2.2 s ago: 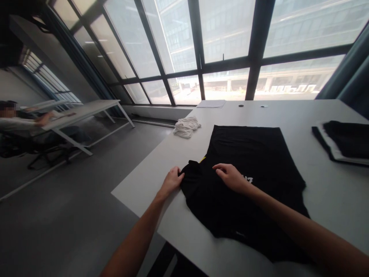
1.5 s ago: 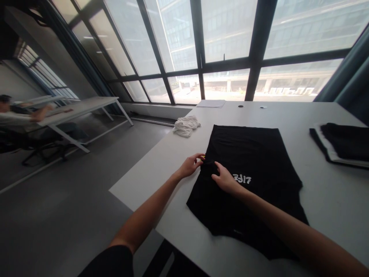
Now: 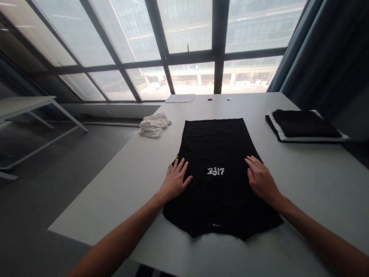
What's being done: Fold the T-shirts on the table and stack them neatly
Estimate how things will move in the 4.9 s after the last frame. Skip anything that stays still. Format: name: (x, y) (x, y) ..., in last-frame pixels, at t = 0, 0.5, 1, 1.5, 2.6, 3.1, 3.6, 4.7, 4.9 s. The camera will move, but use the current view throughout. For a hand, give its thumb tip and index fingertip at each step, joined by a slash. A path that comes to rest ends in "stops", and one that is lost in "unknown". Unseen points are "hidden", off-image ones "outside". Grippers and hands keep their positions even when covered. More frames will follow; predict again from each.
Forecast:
left hand: (191, 176)/(189, 162) (195, 176)/(192, 161) (186, 168)/(184, 156) (192, 177)/(196, 164) (198, 194)/(207, 180) (197, 188)/(205, 174) (196, 184)/(202, 170) (193, 179)/(192, 165) (191, 177)/(191, 163)

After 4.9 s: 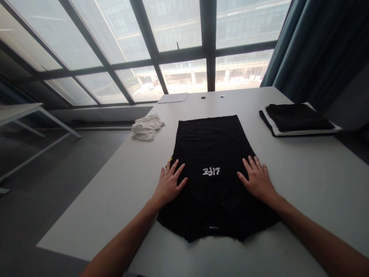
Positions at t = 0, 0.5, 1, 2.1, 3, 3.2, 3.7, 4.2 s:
left hand: (187, 179)/(186, 165) (186, 177)/(185, 164) (183, 174)/(183, 163) (186, 178)/(186, 165) (184, 175)/(182, 163) (185, 176)/(184, 162) (182, 173)/(184, 162) (188, 195)/(194, 179)

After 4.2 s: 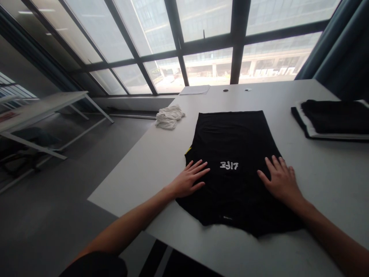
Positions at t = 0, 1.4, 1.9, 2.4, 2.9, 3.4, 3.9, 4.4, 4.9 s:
black printed T-shirt: (232, 165) (230, 163) (230, 163) (231, 164) (232, 156) (230, 146) (231, 140) stops
left hand: (204, 183)/(211, 169) (202, 179)/(210, 168) (187, 204)/(195, 194) (185, 204)/(186, 205) (190, 166)/(190, 168) (198, 149)/(196, 149) (194, 137)/(195, 133) (198, 134)/(199, 131) (203, 139)/(208, 134)
right hand: (261, 170)/(267, 159) (255, 180)/(251, 165) (278, 212)/(269, 205) (289, 224)/(280, 222) (288, 180)/(283, 181) (266, 152)/(267, 157) (274, 136)/(272, 134) (263, 132)/(262, 130) (278, 149)/(276, 148)

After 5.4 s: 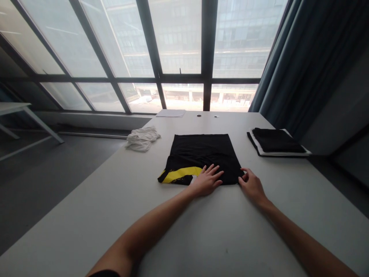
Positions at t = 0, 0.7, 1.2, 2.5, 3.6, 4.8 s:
black printed T-shirt: (202, 158) (204, 159) (203, 159) (204, 159) (203, 159) (201, 174)
left hand: (223, 181)/(225, 172) (174, 156)/(172, 157) (181, 158)/(182, 153) (162, 183)/(165, 176) (188, 171)/(190, 161) (171, 189)/(178, 182)
right hand: (241, 177)/(241, 170) (230, 155)/(231, 156) (221, 156)/(222, 152) (217, 162)/(219, 156) (224, 161)/(224, 155) (227, 190)/(221, 183)

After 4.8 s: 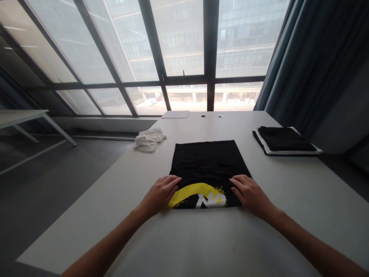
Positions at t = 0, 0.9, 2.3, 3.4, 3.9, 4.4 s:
left hand: (177, 189)/(184, 182) (183, 168)/(183, 166) (198, 178)/(198, 167) unknown
right hand: (233, 189)/(227, 183) (243, 165)/(243, 167) (229, 177)/(229, 166) (234, 174)/(232, 163) (243, 168)/(245, 161) (242, 169)/(237, 162)

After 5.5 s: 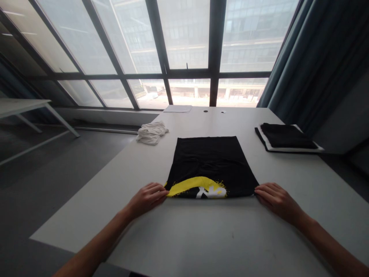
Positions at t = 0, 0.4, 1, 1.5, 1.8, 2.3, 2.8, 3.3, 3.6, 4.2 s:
black printed T-shirt: (209, 166) (209, 177) (209, 166) (208, 166) (207, 166) (208, 166) (207, 166) (208, 166) (207, 166) (205, 166)
left hand: (164, 197)/(170, 196) (155, 209)/(162, 209) (167, 151)/(168, 152) (175, 150)/(174, 151) (182, 152)/(182, 148) (206, 168)/(205, 158) (208, 164)/(207, 156) (208, 161)/(207, 152) stops
right hand: (259, 196)/(254, 195) (269, 208)/(263, 208) (246, 146)/(245, 146) (236, 147)/(236, 148) (231, 148)/(229, 146) (209, 163)/(209, 155) (228, 153)/(231, 146) (215, 162)/(215, 153) (227, 157)/(228, 149) (227, 156)/(228, 149)

